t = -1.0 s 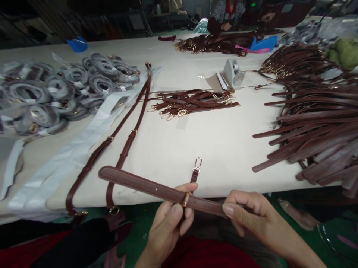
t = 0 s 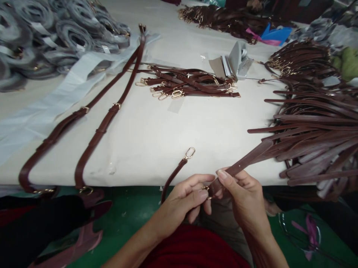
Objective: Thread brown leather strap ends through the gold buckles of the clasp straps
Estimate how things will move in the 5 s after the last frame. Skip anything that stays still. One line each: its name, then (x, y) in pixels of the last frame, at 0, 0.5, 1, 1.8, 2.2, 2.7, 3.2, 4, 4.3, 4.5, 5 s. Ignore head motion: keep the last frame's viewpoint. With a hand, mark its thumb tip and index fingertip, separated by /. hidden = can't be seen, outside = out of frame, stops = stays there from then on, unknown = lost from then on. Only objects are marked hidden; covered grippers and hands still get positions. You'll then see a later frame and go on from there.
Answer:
long brown leather strap: (241, 165) (238, 169) (248, 178) (221, 194) (217, 197) (219, 194) (215, 203) (216, 217) (214, 209) (213, 214) (214, 200)
short brown strap with gold buckle and clasp: (171, 179) (169, 181) (167, 181) (156, 183) (157, 184) (156, 185) (151, 181) (140, 179) (173, 204) (174, 205) (172, 186)
left hand: (208, 190)/(215, 181) (209, 191)/(213, 183) (225, 199)/(222, 182) (214, 205)/(213, 194) (216, 209)/(216, 197) (212, 211)/(212, 197) (203, 208)/(206, 201) (185, 217)/(179, 217) (172, 204)/(165, 209) (171, 201)/(165, 204) unknown
right hand: (220, 172)/(218, 176) (217, 176)/(216, 181) (224, 179)/(221, 176) (222, 191)/(235, 207) (215, 191)/(224, 210) (219, 199)/(229, 214) (217, 205)/(212, 210) (230, 207)/(234, 225) (232, 203)/(251, 221) (225, 207)/(236, 230) (223, 200)/(236, 225)

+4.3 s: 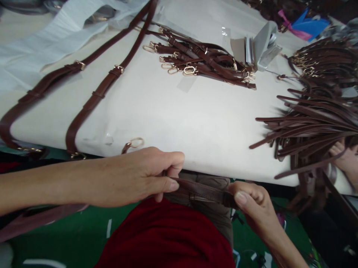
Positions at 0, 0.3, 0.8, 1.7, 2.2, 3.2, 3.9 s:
long brown leather strap: (215, 196) (213, 200) (215, 187) (206, 189) (197, 197) (188, 226) (186, 228)
short brown strap with gold buckle and clasp: (173, 185) (174, 185) (174, 167) (165, 169) (183, 191) (172, 218) (173, 223)
right hand: (235, 193)/(247, 211) (225, 195)/(229, 217) (226, 188)/(233, 212) (217, 189)/(222, 210) (200, 194)/(210, 212) (189, 228)/(192, 242) (185, 233)/(194, 246)

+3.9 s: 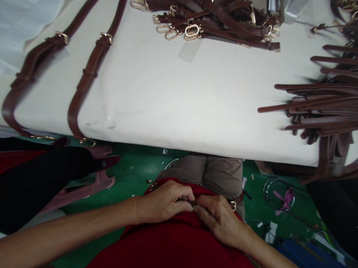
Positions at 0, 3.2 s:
right hand: (196, 209)/(205, 220) (315, 132)/(300, 130)

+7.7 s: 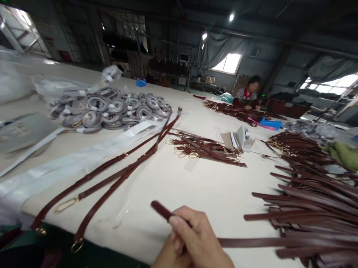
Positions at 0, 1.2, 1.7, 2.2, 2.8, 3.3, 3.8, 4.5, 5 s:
long brown leather strap: (229, 243) (228, 231) (225, 229) (223, 223) (221, 216) (224, 223) (225, 227) (191, 210) (190, 240)
short brown strap with gold buckle and clasp: hidden hidden hidden hidden (190, 163) (190, 163) (175, 176) (124, 251) (145, 231)
short brown strap with gold buckle and clasp: hidden (219, 159) (218, 159) (203, 162) (178, 172) stops
bunch of short brown clasp straps: (207, 150) (207, 150) (207, 150) (207, 150) (202, 146) (197, 157) stops
right hand: (171, 219)/(173, 235) (227, 178)/(222, 182) (229, 180)/(223, 184) (230, 180)/(224, 184) (231, 180)/(224, 184) (231, 180)/(224, 184) (230, 180)/(224, 183) (199, 211)/(196, 227) (197, 236)/(199, 259)

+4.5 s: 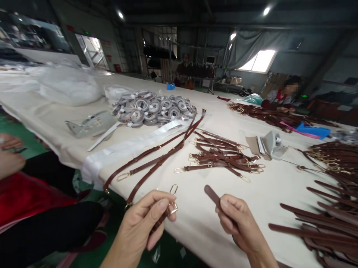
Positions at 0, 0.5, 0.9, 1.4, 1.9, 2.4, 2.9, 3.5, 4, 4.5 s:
long brown leather strap: (215, 199) (214, 222) (220, 233) (216, 221) (218, 227) (247, 213) (251, 212) (248, 238) (251, 221) (236, 228)
short brown strap with gold buckle and clasp: (162, 216) (178, 205) (183, 206) (185, 199) (187, 205) (190, 207) (190, 210) (189, 212) (187, 208) (186, 206)
left hand: (166, 200)/(172, 202) (199, 220)/(204, 200) (207, 221)/(212, 210) (194, 218)/(203, 201) (205, 230)/(213, 221) (223, 228)/(226, 217) (225, 223)/(225, 225) (224, 222)/(222, 225) (218, 234)/(215, 226) (213, 233)/(211, 225)
right hand: (223, 200)/(220, 214) (221, 220)/(222, 241) (215, 220)/(209, 231) (228, 220)/(232, 238) (216, 217)/(214, 226) (234, 213)/(229, 220) (238, 213)/(233, 219) (229, 227)/(223, 218) (247, 226)/(237, 210) (232, 223)/(240, 241)

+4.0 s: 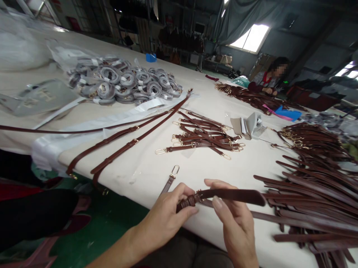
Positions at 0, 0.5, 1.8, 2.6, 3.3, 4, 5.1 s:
long brown leather strap: (227, 194) (213, 202) (204, 207) (205, 219) (200, 220) (201, 213) (194, 211)
short brown strap with gold buckle and clasp: (167, 188) (166, 187) (165, 185) (162, 189) (162, 189) (162, 182) (158, 178)
left hand: (196, 208)/(194, 202) (191, 208)/(190, 201) (189, 212)/(189, 207) (185, 229)/(188, 222) (191, 227)/(192, 218) (184, 223)/(190, 211) (178, 214)/(173, 207)
right hand: (223, 199)/(215, 187) (209, 198)/(215, 212) (203, 197)/(209, 213) (197, 215)/(198, 229) (196, 215)/(198, 233) (208, 209)/(195, 211) (194, 205)/(192, 207)

